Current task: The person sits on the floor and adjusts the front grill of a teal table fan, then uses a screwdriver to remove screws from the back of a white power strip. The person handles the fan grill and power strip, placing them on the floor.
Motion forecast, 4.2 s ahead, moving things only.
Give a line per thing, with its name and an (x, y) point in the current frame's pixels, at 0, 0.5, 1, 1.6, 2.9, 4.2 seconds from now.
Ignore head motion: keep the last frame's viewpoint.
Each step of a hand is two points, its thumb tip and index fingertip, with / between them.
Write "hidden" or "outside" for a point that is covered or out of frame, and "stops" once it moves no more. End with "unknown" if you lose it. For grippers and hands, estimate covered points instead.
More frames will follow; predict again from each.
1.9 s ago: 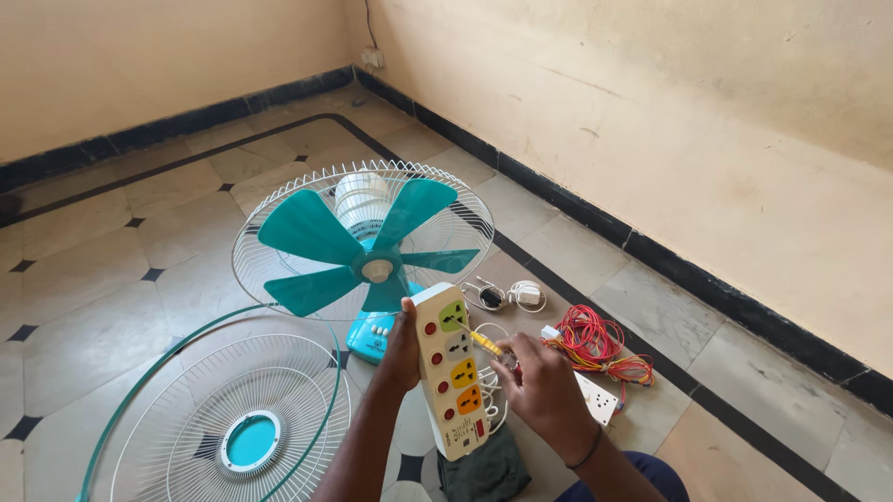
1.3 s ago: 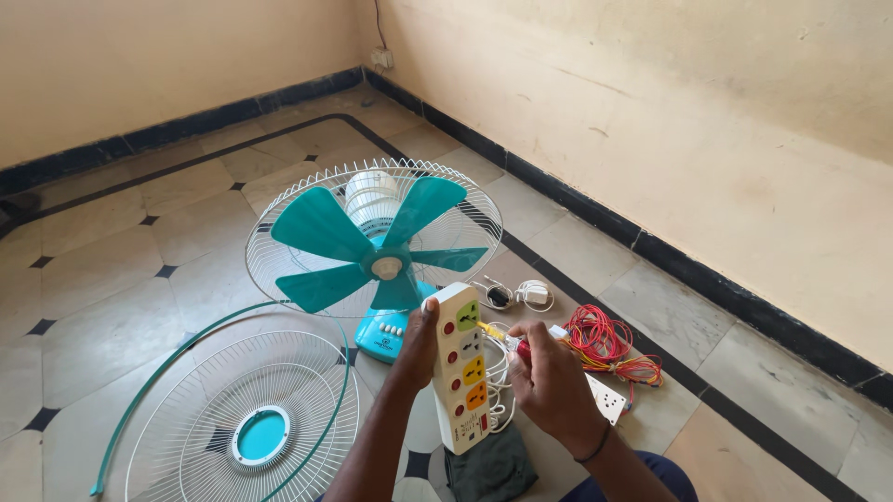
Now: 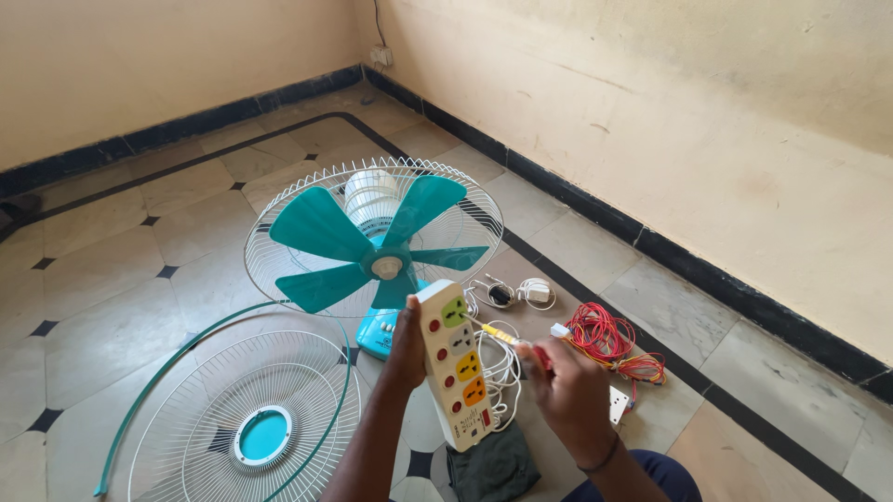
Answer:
white power strip with coloured sockets: (455, 364) (445, 364) (437, 359) (434, 349) (406, 357) (433, 378)
yellow and red tester screwdriver: (512, 342) (541, 371) (546, 374) (544, 377) (536, 409) (483, 401)
left hand: (411, 300)/(451, 304) (367, 301)/(431, 289) (346, 304)/(413, 282) (342, 305)/(401, 284) (302, 328)/(368, 292) (380, 304)/(383, 316)
right hand: (520, 347)/(534, 353) (557, 380)/(563, 363) (561, 381)/(564, 364) (559, 381)/(563, 366) (542, 412)/(555, 396) (503, 397)/(500, 389)

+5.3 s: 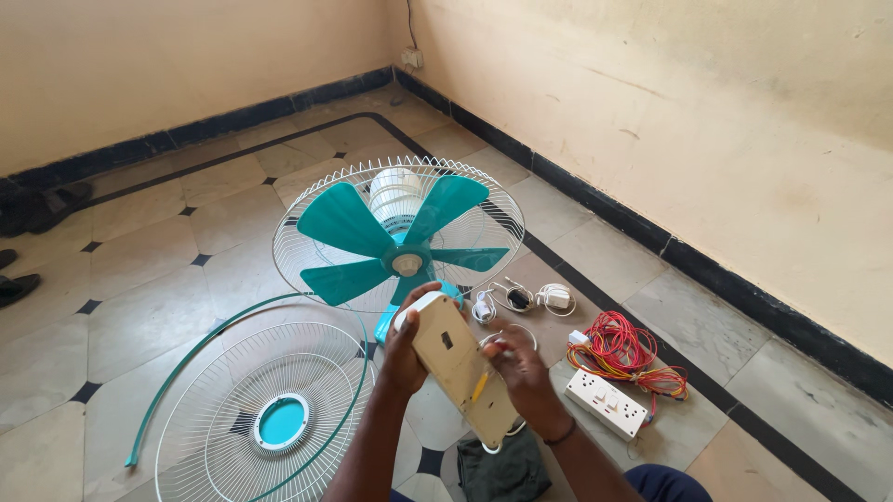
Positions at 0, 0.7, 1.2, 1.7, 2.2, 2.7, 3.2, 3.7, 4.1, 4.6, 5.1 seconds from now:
white power strip with coloured sockets: (462, 368) (459, 374) (458, 375) (452, 373) (452, 368) (452, 373) (450, 373) (447, 376) (450, 377) (448, 377) (442, 386)
yellow and red tester screwdriver: (484, 379) (498, 330) (491, 331) (484, 337) (496, 337) (497, 348) (499, 343) (470, 371) (468, 369) (465, 372) (445, 362)
left hand: (413, 312)/(439, 284) (404, 321)/(445, 295) (396, 319)/(443, 294) (386, 310)/(446, 297) (385, 305)/(443, 290) (400, 311)/(452, 298) (399, 313)/(453, 300) (388, 304)/(449, 298) (394, 307)/(453, 300) (397, 310)/(451, 302) (388, 312)/(442, 306)
right hand: (489, 352)/(484, 339) (503, 344)/(512, 319) (491, 352)/(503, 323) (477, 354)/(504, 340) (493, 343)/(508, 331) (492, 360)/(506, 332) (489, 349)/(518, 340) (467, 379)/(493, 375) (456, 377)/(483, 368) (469, 385)/(477, 365) (449, 378)/(452, 355)

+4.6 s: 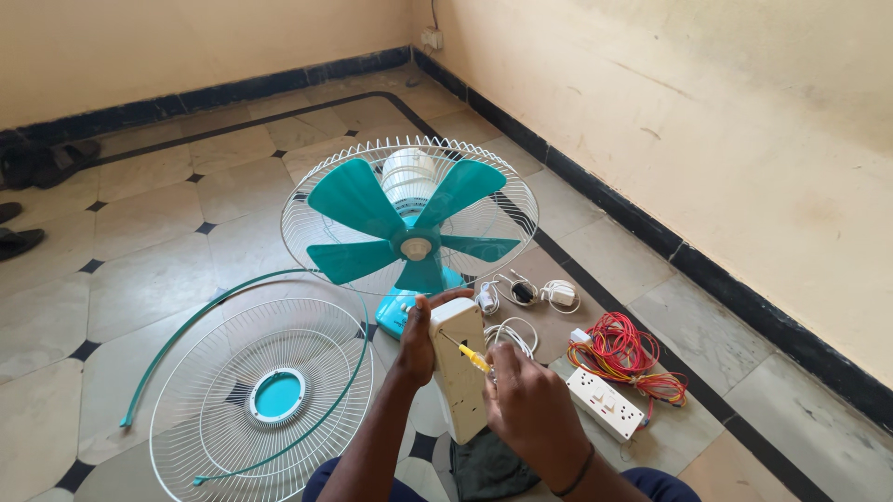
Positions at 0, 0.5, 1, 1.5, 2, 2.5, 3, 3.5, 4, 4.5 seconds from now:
white power strip with coloured sockets: (462, 368) (457, 375) (456, 379) (455, 382) (435, 380) (437, 383) (437, 379) (438, 378) (441, 381) (433, 377)
yellow and red tester screwdriver: (481, 364) (464, 351) (459, 346) (466, 343) (480, 376) (473, 374) (477, 374) (476, 372) (470, 377) (461, 407)
left hand: (418, 296)/(470, 294) (408, 297)/(460, 297) (408, 301)/(456, 302) (409, 308)/(450, 307) (338, 319)/(399, 300) (337, 320)/(400, 302) (342, 318)/(402, 301) (341, 320)/(400, 303) (342, 321)/(401, 305) (335, 324)/(394, 303)
right hand: (484, 377)/(495, 357) (467, 367)/(472, 345) (464, 355)/(474, 335) (464, 339)/(488, 344) (484, 370)/(491, 365) (478, 374)/(489, 368) (479, 381)/(486, 359) (476, 379)/(492, 357) (463, 387)/(469, 364) (454, 415)/(462, 394)

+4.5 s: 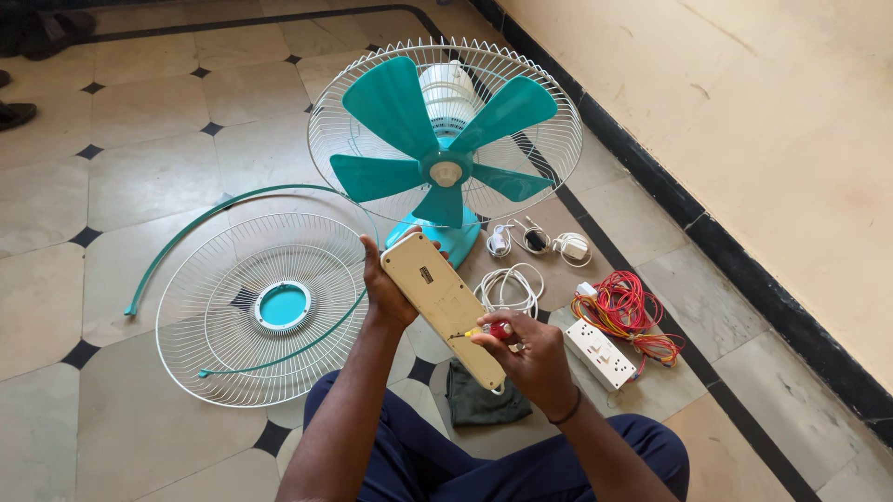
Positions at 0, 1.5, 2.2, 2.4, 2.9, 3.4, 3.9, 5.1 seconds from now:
white power strip with coloured sockets: (444, 308) (426, 286) (467, 313) (466, 309) (475, 301) stops
yellow and red tester screwdriver: (483, 332) (551, 313) (587, 298) (584, 294) (534, 314) (522, 367) (523, 332) (578, 284)
left hand: (359, 240)/(418, 228) (425, 255)/(427, 235) (551, 320)/(530, 287) (553, 309)/(526, 275) (487, 364)/(476, 351) (472, 385)/(463, 378) (488, 351)/(474, 346) (538, 270)/(528, 253)
right hand: (476, 338)/(485, 320) (565, 296)/(559, 300) (607, 278)/(598, 279) (599, 278)/(589, 281) (531, 304)/(526, 309) (508, 386)/(522, 383) (513, 337)/(517, 346) (575, 271)/(578, 277)

